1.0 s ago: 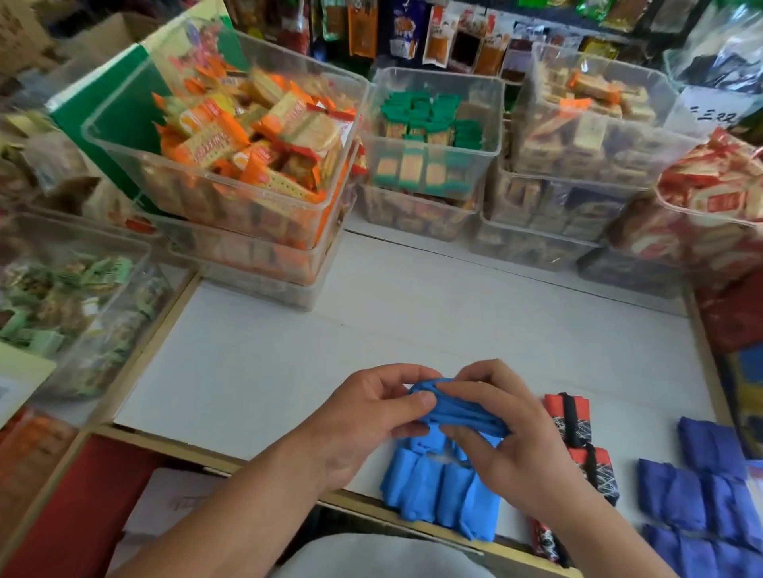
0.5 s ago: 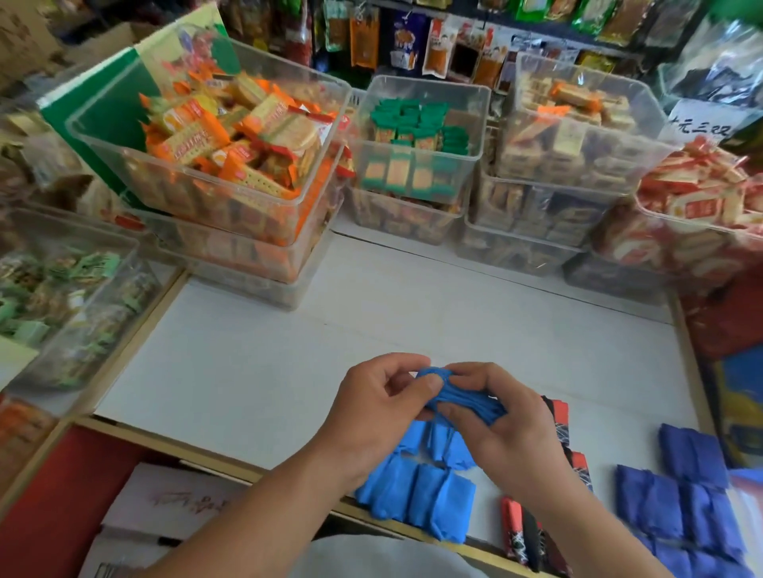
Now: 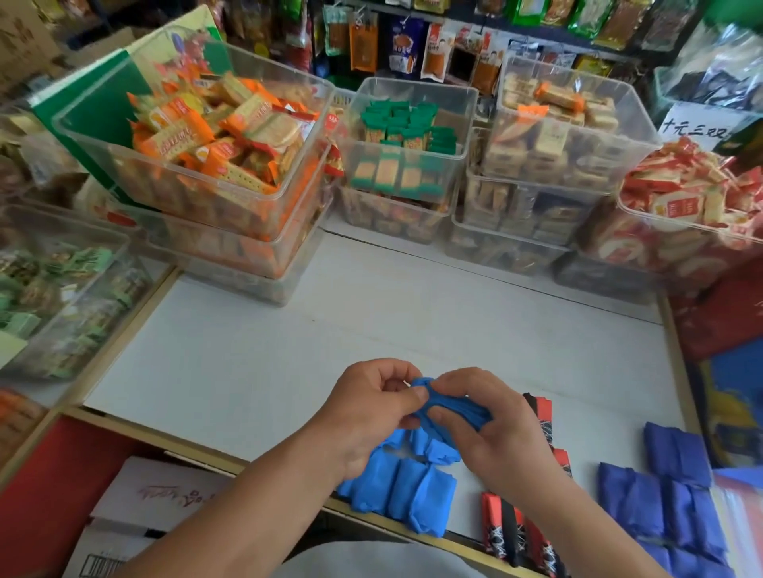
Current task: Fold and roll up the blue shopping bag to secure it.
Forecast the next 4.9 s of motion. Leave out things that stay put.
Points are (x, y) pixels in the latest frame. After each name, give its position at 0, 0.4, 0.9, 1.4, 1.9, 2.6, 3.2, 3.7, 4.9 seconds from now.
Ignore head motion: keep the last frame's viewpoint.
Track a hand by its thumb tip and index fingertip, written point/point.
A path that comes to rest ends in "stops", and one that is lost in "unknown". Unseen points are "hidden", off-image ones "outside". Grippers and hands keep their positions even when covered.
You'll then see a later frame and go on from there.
blue folded shopping bag: (447, 406) (433, 400) (427, 396) (433, 402) (428, 406) (375, 418) (304, 430) (298, 428) (325, 438)
left hand: (425, 389)/(427, 384) (405, 378)/(416, 378) (399, 371)/(414, 369) (397, 372)/(411, 370) (392, 378)/(409, 374) (365, 406)/(366, 385) (325, 443)/(327, 405) (349, 472)/(359, 415) (524, 536)/(515, 461)
right hand: (437, 412)/(431, 392) (426, 404)/(417, 388) (431, 400)/(417, 378) (416, 411)/(426, 382) (418, 413)/(407, 401) (421, 407)/(416, 401) (391, 458)/(427, 427) (362, 447)/(409, 417) (547, 538)/(551, 494)

